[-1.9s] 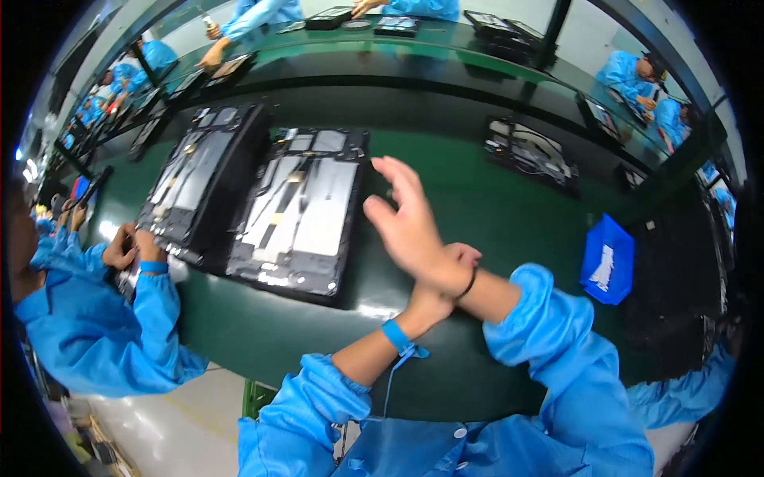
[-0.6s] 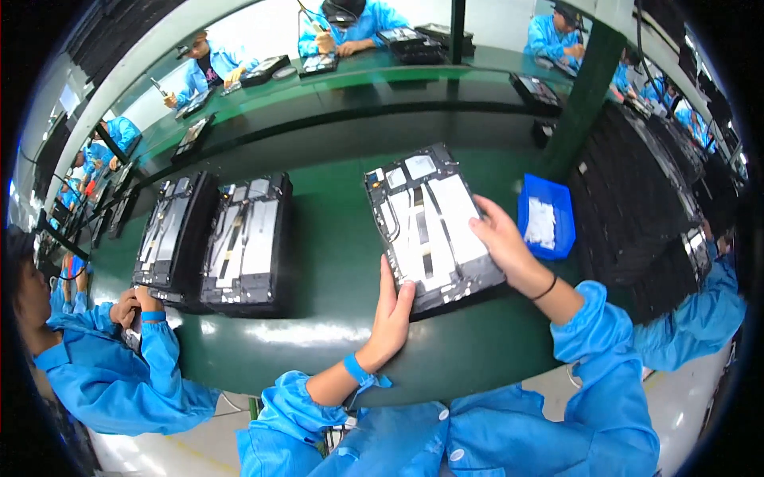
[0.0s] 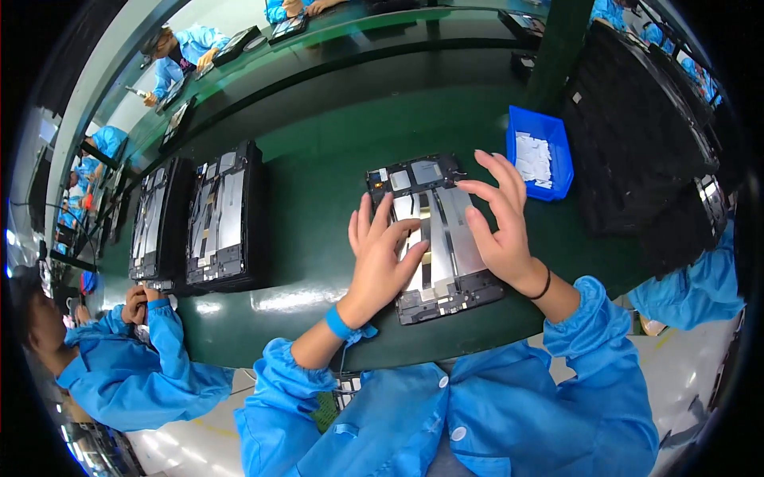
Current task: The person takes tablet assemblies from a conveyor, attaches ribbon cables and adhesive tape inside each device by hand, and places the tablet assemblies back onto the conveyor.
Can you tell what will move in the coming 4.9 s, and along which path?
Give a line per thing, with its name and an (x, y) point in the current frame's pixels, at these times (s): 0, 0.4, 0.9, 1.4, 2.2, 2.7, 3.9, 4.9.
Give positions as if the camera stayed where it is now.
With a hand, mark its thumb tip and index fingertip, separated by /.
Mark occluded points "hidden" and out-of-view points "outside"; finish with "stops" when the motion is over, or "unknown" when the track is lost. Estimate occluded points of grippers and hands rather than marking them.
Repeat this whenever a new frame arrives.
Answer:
left hand: (422, 249)/(414, 230) (418, 292)/(425, 292) (427, 267)/(424, 266) (425, 243)/(419, 238) (440, 255)/(434, 246) (438, 283)/(454, 281) (452, 239)/(443, 239) (450, 244)/(436, 239)
right hand: (474, 215)/(467, 187) (435, 275)/(432, 263) (538, 152)/(542, 145) (454, 306)/(435, 294) (455, 265)/(455, 256) (458, 268)/(455, 263) (471, 289)/(465, 279) (470, 285)/(465, 278)

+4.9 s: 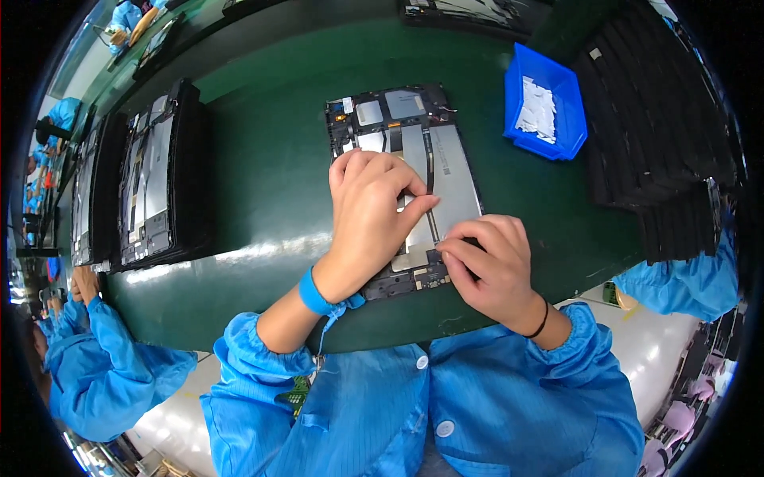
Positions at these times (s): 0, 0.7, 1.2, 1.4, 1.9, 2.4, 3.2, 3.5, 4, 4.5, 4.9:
open tablet assembly with silver panel: (403, 187) (403, 187) (403, 187) (403, 187) (409, 188) (268, 113) (137, 165) stops
open tablet assembly with silver panel: (472, 12) (472, 12) (472, 12) (472, 12) (472, 12) (472, 12) (382, 12) (377, 32) (348, 14) (402, 176) (399, 170)
left hand: (430, 203)/(413, 195) (430, 204)/(418, 197) (425, 221)/(412, 164) (424, 239)/(415, 177) (366, 187)/(325, 157) (290, 138)/(316, 133) (384, 170)/(387, 170) (384, 173)/(388, 169) (326, 146)/(315, 118) (373, 238)/(335, 195) (389, 223)/(395, 216)
right hand: (453, 256)/(449, 249) (451, 258)/(448, 249) (452, 261)/(447, 249) (452, 261)/(447, 251) (470, 195)/(480, 156) (358, 78)/(363, 48) outside (376, 6)/(397, 8) outside (451, 178)/(458, 138) (422, 197)/(413, 173)

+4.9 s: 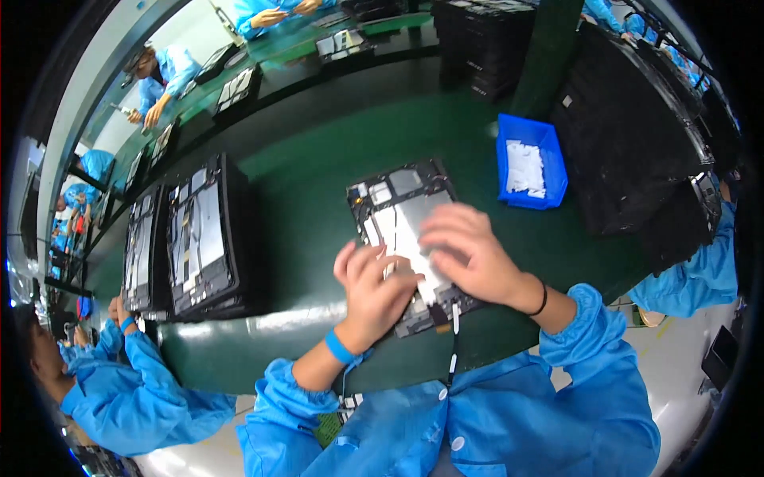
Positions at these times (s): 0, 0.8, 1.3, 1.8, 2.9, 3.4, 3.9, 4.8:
left hand: (414, 283)/(418, 277) (416, 291)/(424, 289) (414, 258)/(408, 254) (402, 253)/(385, 238) (439, 304)/(450, 302) (441, 317)/(459, 313) (438, 253)/(430, 253) (438, 256)/(427, 257)
right hand: (437, 260)/(429, 242) (541, 170)/(544, 165) (453, 310)/(436, 292) (451, 280)/(429, 258) (460, 297)/(451, 284) (453, 282)/(454, 282) (539, 180)/(536, 167) (488, 257)/(500, 250)

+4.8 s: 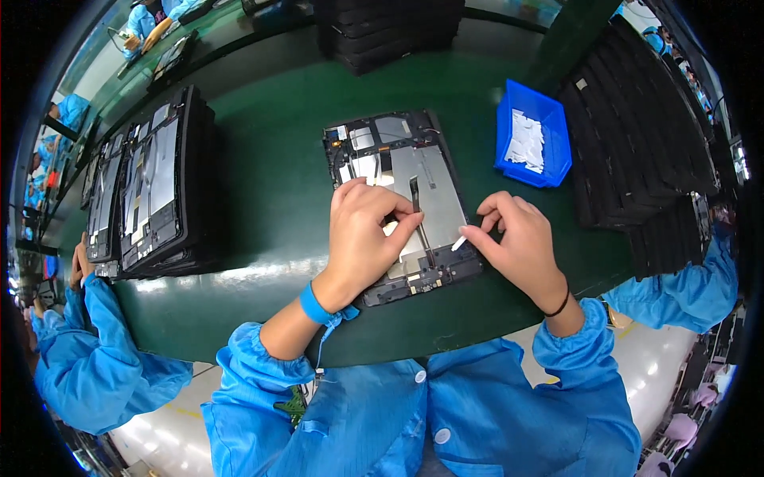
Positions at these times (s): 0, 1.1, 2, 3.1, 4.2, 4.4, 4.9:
open tablet assembly with silver panel: (401, 205) (401, 205) (401, 205) (401, 205) (305, 137) (169, 166) (144, 174)
left hand: (418, 219)/(406, 218) (420, 220)/(407, 216) (413, 219)/(407, 220) (418, 244)/(391, 162) (350, 188)/(354, 175) (383, 198)/(379, 183) (375, 202)/(374, 187)
right hand: (474, 228)/(487, 222) (441, 263)/(440, 259) (439, 266)/(438, 259) (441, 264)/(440, 258) (367, 129)/(366, 79) (202, 131)/(209, 86) (259, 160)/(253, 120)

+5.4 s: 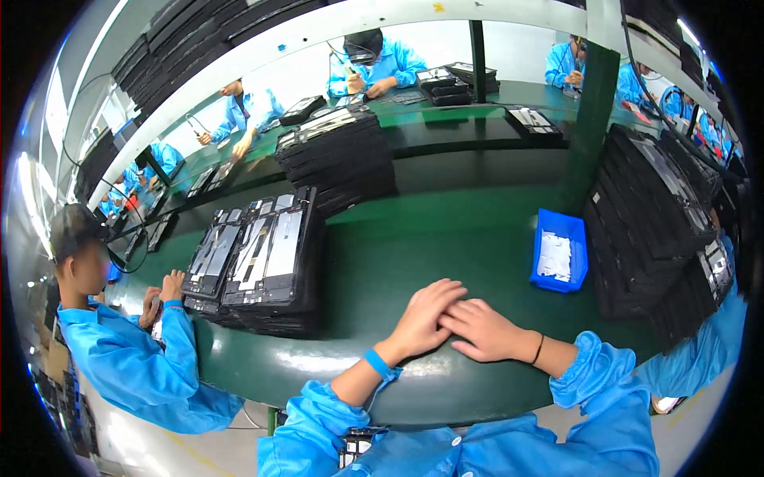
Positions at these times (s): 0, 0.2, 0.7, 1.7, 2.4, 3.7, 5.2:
left hand: (456, 322)/(463, 292) (474, 331)/(494, 309) (466, 336)/(488, 312) unknown
right hand: (456, 345)/(444, 320) (459, 351)/(464, 342) (456, 359)/(459, 348) stops

